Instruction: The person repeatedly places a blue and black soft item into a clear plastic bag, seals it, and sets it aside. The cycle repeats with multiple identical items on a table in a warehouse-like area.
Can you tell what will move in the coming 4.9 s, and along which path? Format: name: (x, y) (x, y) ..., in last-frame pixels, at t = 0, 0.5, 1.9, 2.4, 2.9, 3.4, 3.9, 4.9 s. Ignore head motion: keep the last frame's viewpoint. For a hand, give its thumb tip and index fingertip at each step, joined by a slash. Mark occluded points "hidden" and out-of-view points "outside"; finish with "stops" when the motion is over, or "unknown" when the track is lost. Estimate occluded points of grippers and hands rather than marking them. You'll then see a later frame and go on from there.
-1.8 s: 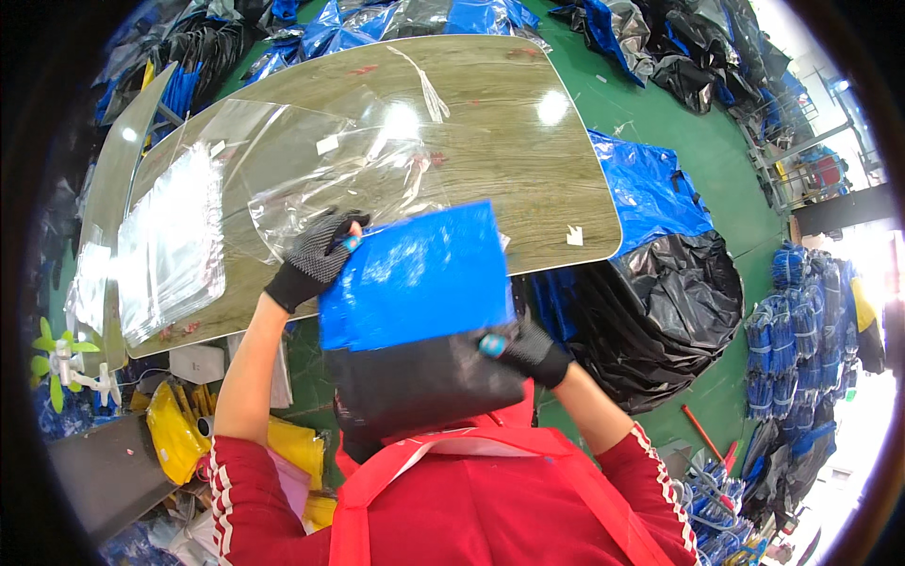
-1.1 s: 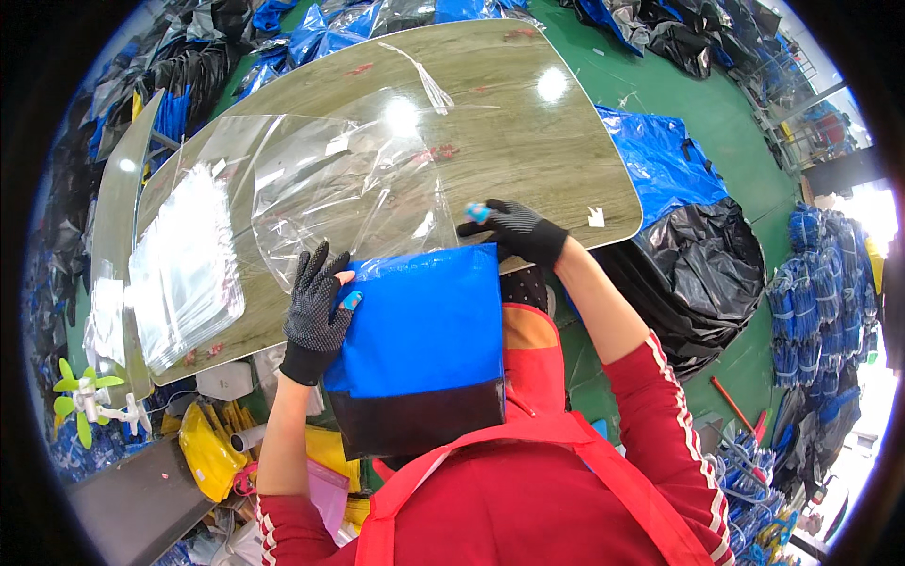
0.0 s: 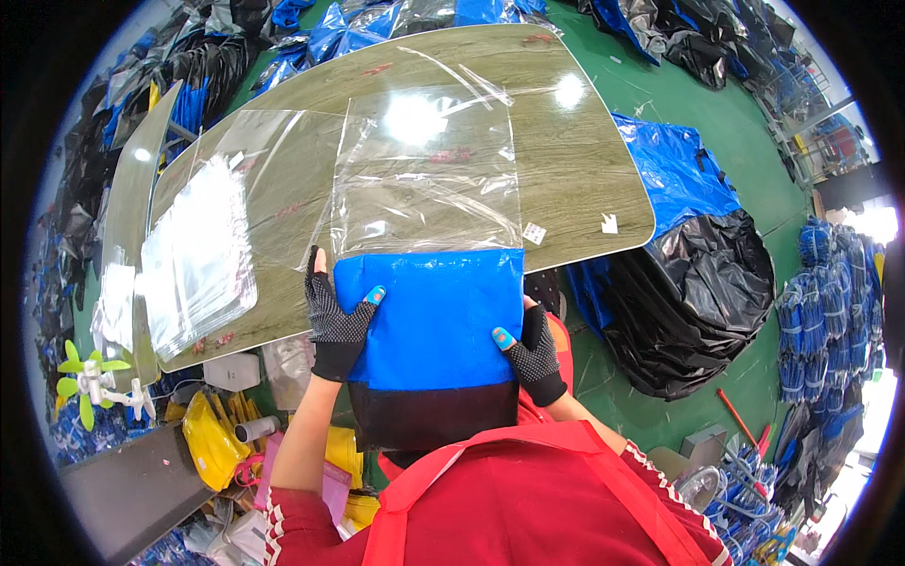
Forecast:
blue and black tarp bag: (430, 347) (523, 316) (443, 340) (445, 341) (441, 337) (445, 345) (452, 350) (478, 351)
clear plastic bag: (426, 177) (414, 182) (421, 182) (444, 174) (445, 172) (442, 193) (447, 194) (465, 247)
left hand: (378, 290)/(325, 252) (388, 249)/(384, 235) (393, 280)/(394, 265) (394, 282)/(392, 253) (352, 253)/(350, 242) (361, 272)/(368, 269) (383, 301)/(380, 287) (395, 376)/(395, 364)
right hand: (492, 329)/(516, 288) (587, 287)/(584, 257) (483, 235)/(478, 232) (526, 245)/(521, 245) (528, 261)/(531, 271) (539, 272)/(537, 274) (548, 295)/(536, 292) (541, 342)/(535, 322)

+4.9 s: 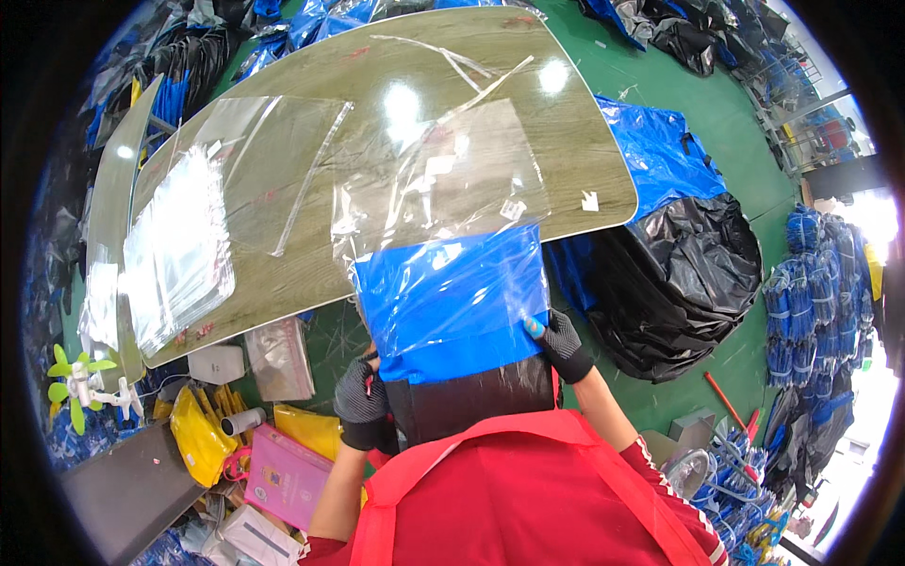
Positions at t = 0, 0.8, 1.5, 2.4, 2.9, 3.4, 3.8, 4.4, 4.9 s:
blue and black tarp bag: (457, 333) (440, 329) (453, 336) (421, 195) (502, 166) (462, 141) (467, 88) (453, 313) (442, 295)
clear plastic bag: (441, 226) (432, 236) (448, 295) (386, 182) (505, 159) (468, 126) (466, 75) (446, 276) (438, 259)
thin adhesive backing strip: hidden hidden hidden hidden hidden hidden hidden (437, 132) (413, 126)
left hand: (373, 360)/(373, 348) (364, 319)/(367, 298) (399, 370)/(384, 323) (452, 332)/(448, 306) (416, 165)/(360, 86) (287, 132)/(304, 115) (266, 88)/(259, 74) (317, 144)/(330, 150) (339, 164)/(354, 158)
right hand: (521, 322)/(515, 303) (510, 306)/(505, 292) (506, 360)/(498, 311) (542, 257)/(560, 189) (581, 237)/(699, 120) (588, 136)/(590, 109) (633, 80)/(634, 54) (525, 118)/(529, 124) (358, 155)/(353, 145)

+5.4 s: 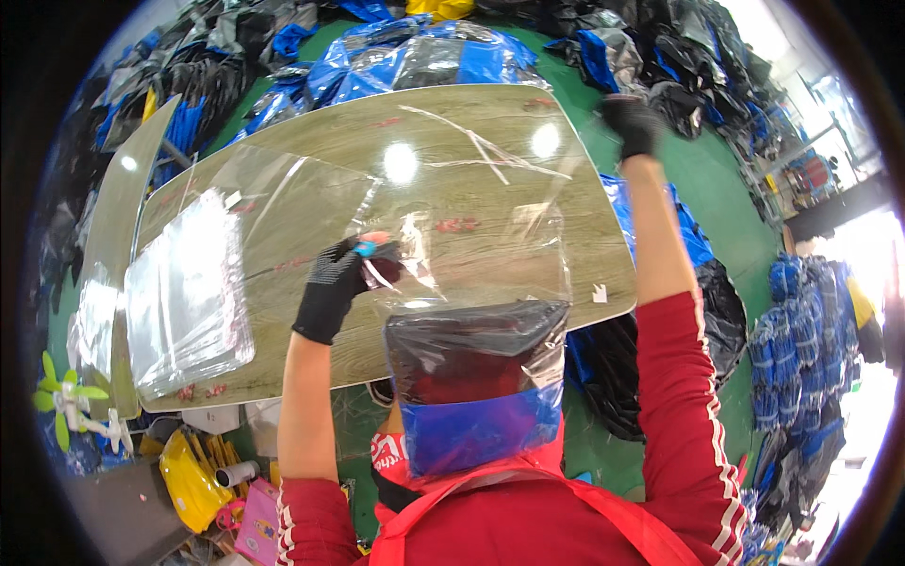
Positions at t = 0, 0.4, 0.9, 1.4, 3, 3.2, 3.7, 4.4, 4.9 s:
blue and black tarp bag: (477, 385) (476, 379) (499, 384) (416, 309) hidden hidden hidden hidden hidden
clear plastic bag: (477, 351) (473, 365) (497, 380) (416, 294) hidden hidden hidden hidden hidden
blue and black tarp bag: (700, 283) (700, 283) (700, 283) (670, 291) (445, 275) (431, 274) (441, 280) (436, 253) (461, 265)
left hand: (369, 245)/(389, 238) (344, 256)/(368, 250) (342, 315)/(339, 279) (315, 254)/(331, 241) (227, 268)/(211, 255) (198, 282)/(181, 275) (192, 388)/(187, 388) (519, 288)/(528, 240) (561, 285)/(569, 233)
right hand: (612, 96)/(592, 101) (549, 222)/(529, 221) (558, 337)/(558, 302) (608, 318)/(620, 294) (578, 238)/(587, 234) (646, 221)/(651, 226) (638, 225)/(643, 237) (556, 126)/(564, 109) (613, 360)/(597, 364)

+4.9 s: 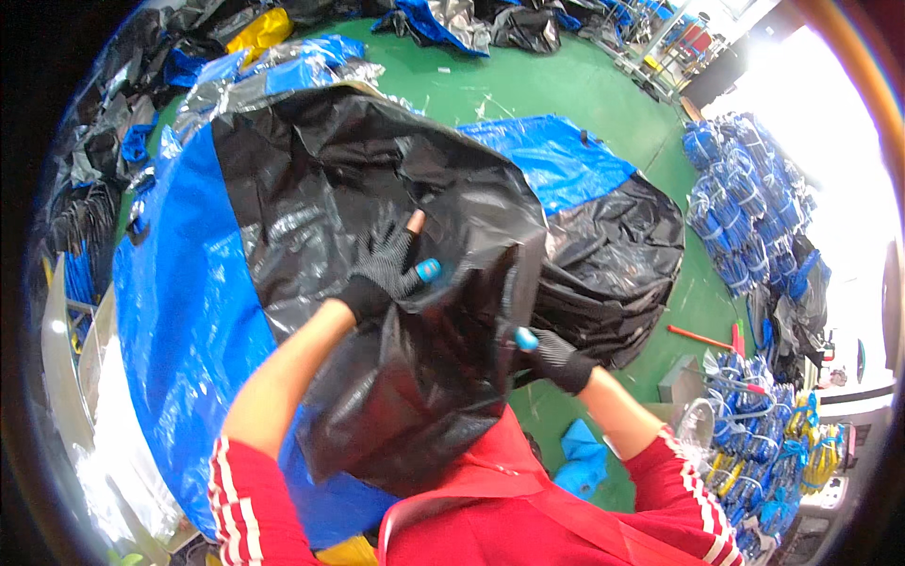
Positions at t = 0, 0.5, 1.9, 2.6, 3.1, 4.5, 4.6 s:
blue and black tarp bag: (325, 304) (348, 357) (308, 457) (372, 384) (421, 304) (493, 320) (485, 317)
left hand: (429, 277)/(416, 218) (424, 279)/(422, 228) (198, 472)/(181, 451) (332, 394)/(311, 346) (432, 305)/(421, 243) (504, 288)/(482, 221) (511, 302)/(500, 231)
right hand: (518, 331)/(508, 338) (551, 348)/(556, 296) (499, 343)/(482, 340) (410, 315)/(393, 276) (512, 175)/(506, 151) (593, 225)/(590, 219) (568, 267)/(565, 253)

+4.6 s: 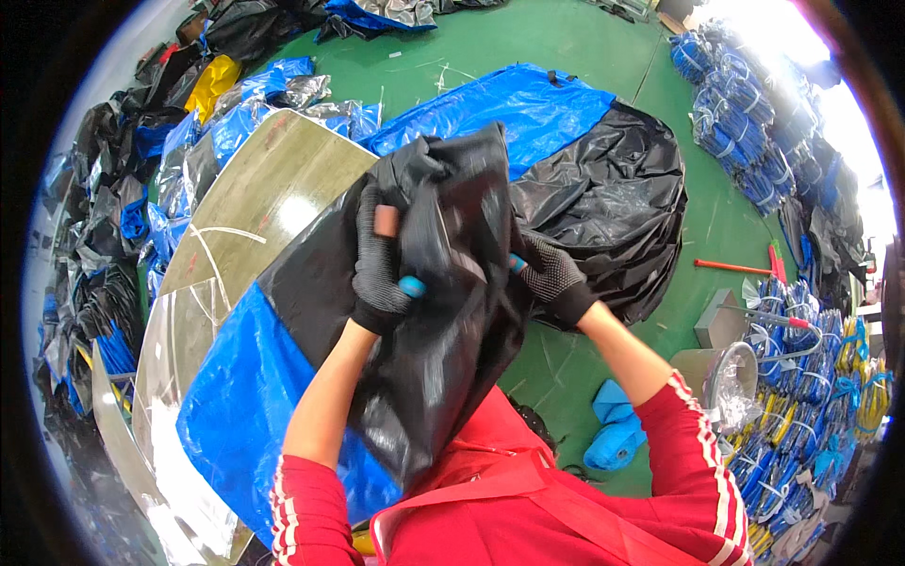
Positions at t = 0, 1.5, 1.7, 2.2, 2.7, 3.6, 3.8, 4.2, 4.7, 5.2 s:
blue and black tarp bag: (361, 340) (323, 355) (327, 378) (300, 385) (331, 357) (299, 351) (261, 397) (268, 406) (282, 391) (278, 385)
left hand: (446, 295)/(424, 220) (345, 386)/(335, 354) (302, 441)/(296, 411) (240, 525)/(250, 523) (290, 406)/(240, 390) (361, 313)/(345, 276) (344, 395)/(342, 353) (297, 403)/(264, 368) (230, 445)/(202, 449) (216, 476)/(227, 464)
right hand: (513, 237)/(515, 220) (356, 249)/(360, 237) (364, 246)/(367, 230) (352, 243)/(362, 215) (348, 258)/(367, 228) (366, 323)/(348, 267) (312, 412)/(258, 380) (310, 392)/(279, 351) (288, 418)/(258, 362) (244, 410)/(225, 378)

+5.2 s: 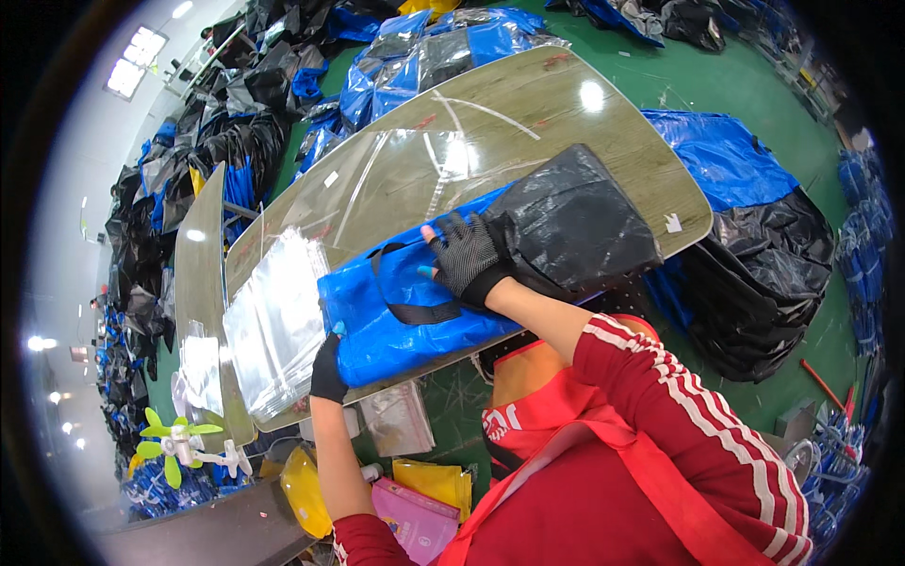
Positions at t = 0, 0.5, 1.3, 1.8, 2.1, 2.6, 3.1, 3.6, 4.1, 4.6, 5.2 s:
blue and black tarp bag: (481, 269) (550, 234) (581, 291) (602, 254) (620, 265) (738, 131) (626, 293) (533, 366) (541, 363) (528, 375) (550, 375)
clear plastic bag: (368, 191) (368, 191) (368, 191) (378, 192) (430, 218) (447, 239) (445, 241) (453, 232) (484, 221) (495, 248) (522, 277)
left hand: (334, 330)/(348, 325) (598, 208)/(556, 169) (531, 235)/(545, 219) (460, 234)/(447, 222) (494, 316)/(481, 277) (488, 300)/(480, 288) (488, 272)/(480, 269) (472, 320)/(466, 311) (485, 317)/(479, 299) (457, 345)/(452, 331) (453, 370)/(461, 364)
right hand: (436, 273)/(433, 232) (515, 309)/(500, 298) (644, 292)/(639, 257) (659, 259)/(648, 236) (677, 258)/(667, 238) (766, 149)/(761, 152) (682, 268)/(676, 233) (576, 240)/(568, 241) (598, 269)/(588, 264) (600, 310)/(589, 317) (618, 344)/(610, 350)

